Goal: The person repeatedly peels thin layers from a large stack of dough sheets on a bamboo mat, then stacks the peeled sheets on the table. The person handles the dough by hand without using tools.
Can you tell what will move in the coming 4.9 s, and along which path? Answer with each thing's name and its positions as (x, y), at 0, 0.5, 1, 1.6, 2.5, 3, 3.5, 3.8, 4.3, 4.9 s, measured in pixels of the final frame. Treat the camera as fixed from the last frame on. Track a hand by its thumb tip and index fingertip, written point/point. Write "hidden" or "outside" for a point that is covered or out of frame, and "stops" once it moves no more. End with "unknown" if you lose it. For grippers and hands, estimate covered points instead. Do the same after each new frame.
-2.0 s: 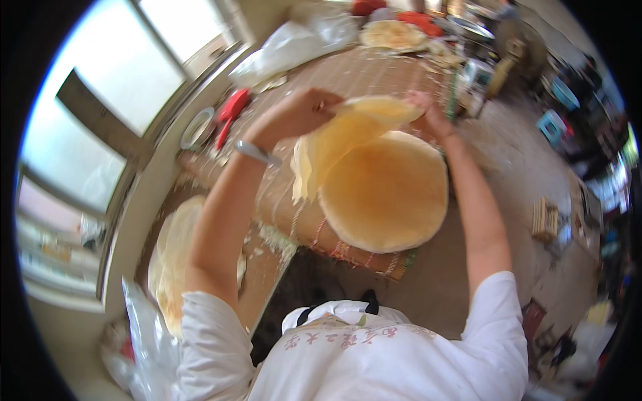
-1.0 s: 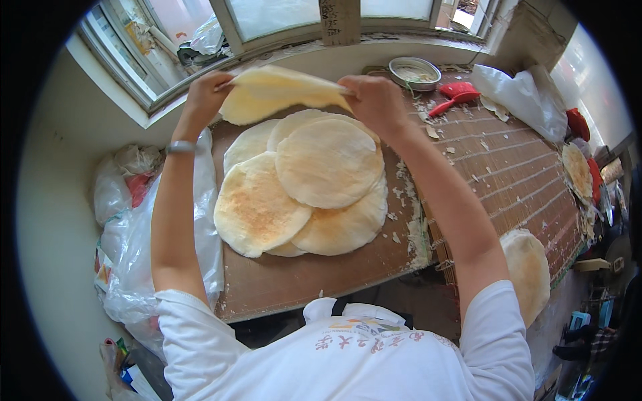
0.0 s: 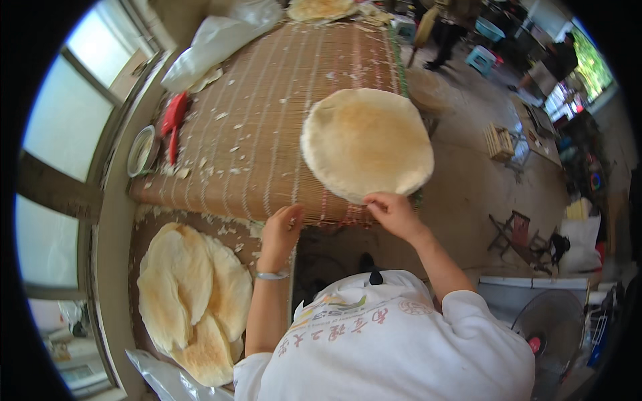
thin round dough sheets: (367, 143) (368, 145) (364, 145) (361, 145) (355, 144) (361, 142) (346, 125) (361, 142) (361, 144) (289, 109)
left hand: (300, 216)/(300, 207) (417, 183)/(416, 172) (422, 173)/(417, 162) (416, 163)/(415, 161) (383, 112)/(383, 116) (410, 149)/(414, 148) (379, 86)/(380, 83) (414, 166)/(414, 156) (402, 155)/(402, 146) (324, 22)/(332, 16)
right hand: (371, 207)/(366, 201) (430, 174)/(430, 165) (432, 167)/(428, 159) (421, 167)/(425, 160) (422, 171)/(419, 159) (421, 169)/(421, 157) (416, 168)/(416, 156) (420, 166)/(421, 152) (420, 163)/(419, 148) (368, 90)/(395, 39)

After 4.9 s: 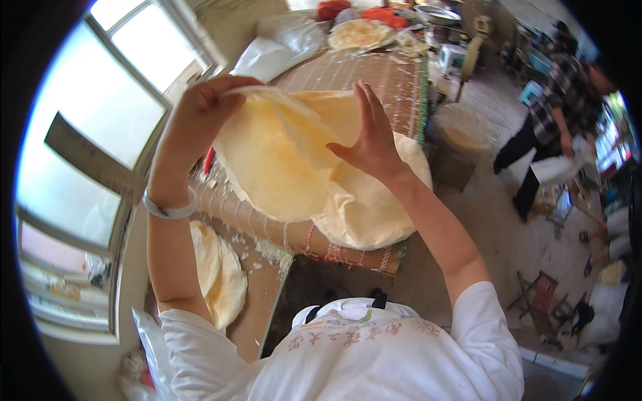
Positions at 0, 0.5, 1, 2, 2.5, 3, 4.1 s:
thin round dough sheets: (281, 150) (204, 250) (183, 301) (197, 274) stops
left hand: (243, 100)/(259, 88) (134, 226)/(140, 216) (119, 293)/(121, 283) (198, 322)/(195, 313) (277, 264)/(278, 254) (405, 229)/(405, 215) (394, 195)/(399, 185)
right hand: (335, 141)/(357, 86) (239, 276)/(233, 240) (197, 271)/(191, 265) (237, 332)/(234, 327) (381, 241)/(382, 233) (426, 218)/(427, 208) (432, 214)/(430, 207)

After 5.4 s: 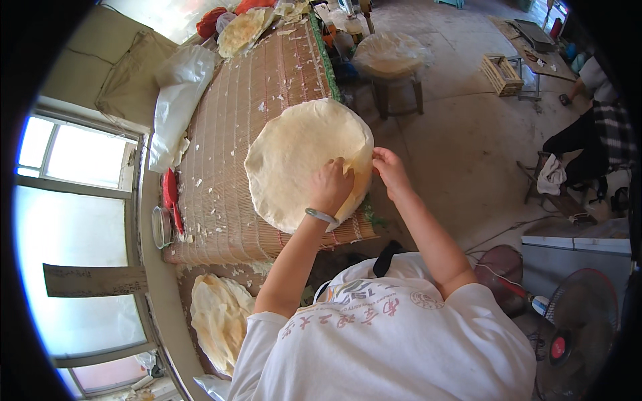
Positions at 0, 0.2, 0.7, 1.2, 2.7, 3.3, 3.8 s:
thin round dough sheets: (307, 163) (308, 164) (303, 164) (307, 164) (288, 159) (228, 140) (163, 186)
left hand: (350, 172)/(342, 163) (311, 156)/(316, 152) (325, 159)/(322, 153) (353, 178)/(350, 166) (246, 149)/(253, 144) (160, 123)/(162, 123) (82, 190)/(87, 180)
right hand: (372, 160)/(371, 150) (377, 157)/(375, 150) (374, 159)/(372, 151) (367, 160)/(365, 149) (357, 163)/(359, 153) (323, 138)/(334, 108) (241, 124)/(262, 84)

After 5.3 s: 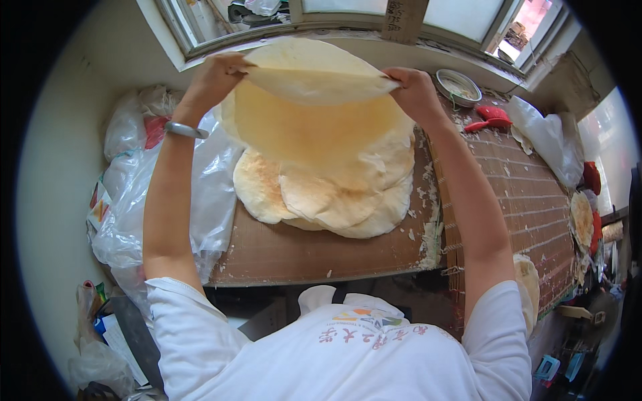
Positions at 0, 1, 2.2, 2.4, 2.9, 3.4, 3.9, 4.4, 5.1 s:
thin round dough sheets: (316, 110) (514, 306) stops
thin round dough sheets: (526, 291) (526, 291) (508, 320) (505, 316) (504, 312) (510, 322) stops
left hand: (245, 74)/(252, 63) (187, 215)/(186, 200) (493, 291)/(499, 278) (489, 287)/(496, 277) (507, 268)/(501, 265) (534, 299)/(542, 296) (479, 348)/(495, 347) (488, 347)/(494, 347) (508, 322)/(507, 325)
right hand: (389, 87)/(379, 76) (403, 287)/(402, 277) (492, 358)/(500, 359) (493, 353)/(500, 353) (494, 352)/(500, 351) (491, 354)/(500, 353) (515, 332)/(521, 332) (505, 343)/(508, 341) (505, 350)/(504, 343)

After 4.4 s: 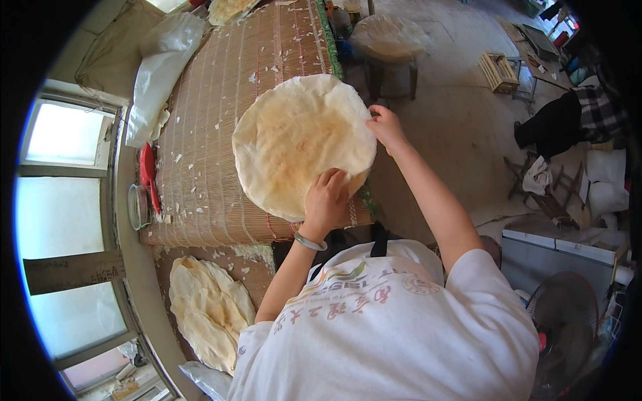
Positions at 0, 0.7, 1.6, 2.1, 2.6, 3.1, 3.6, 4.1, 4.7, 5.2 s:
thin round dough sheets: (304, 145) (304, 144) (269, 112) (304, 144) (304, 143) (307, 142) (302, 143) (187, 98) (142, 255) (168, 341)
left hand: (344, 187)/(345, 174) (306, 159)/(312, 156) (250, 98)/(259, 90) (354, 176)/(350, 160) (341, 167)/(338, 166) (317, 152)/(316, 151) (347, 163)/(341, 150) (131, 90)/(130, 93) (69, 258)/(73, 257) (128, 354)/(131, 354)
right hand: (363, 123)/(367, 110) (361, 138)/(355, 136) (375, 145)/(377, 133) (379, 147)/(374, 141) (377, 145)/(370, 140) (364, 185)/(355, 175) (357, 162)/(354, 145) (359, 169)/(354, 155) (169, 241)/(160, 179) (183, 325)/(158, 289)

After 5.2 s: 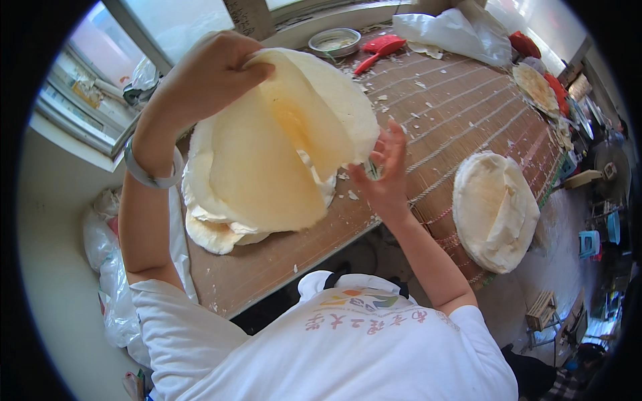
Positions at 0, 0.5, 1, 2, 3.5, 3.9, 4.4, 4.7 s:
thin round dough sheets: (281, 138) (241, 162) (245, 95) (286, 160) stops
left hand: (268, 67)/(255, 73) (196, 102)/(187, 108) (185, 116)/(188, 107) (410, 224)/(419, 216) (488, 239)/(495, 226) (504, 257)/(507, 252) stops
right hand: (348, 166)/(392, 122) (289, 137)/(304, 110) (281, 80)/(279, 74) (486, 259)/(489, 252) (518, 265)/(518, 259) (509, 262)/(515, 257) (507, 261)/(519, 258) (506, 260)/(523, 257)

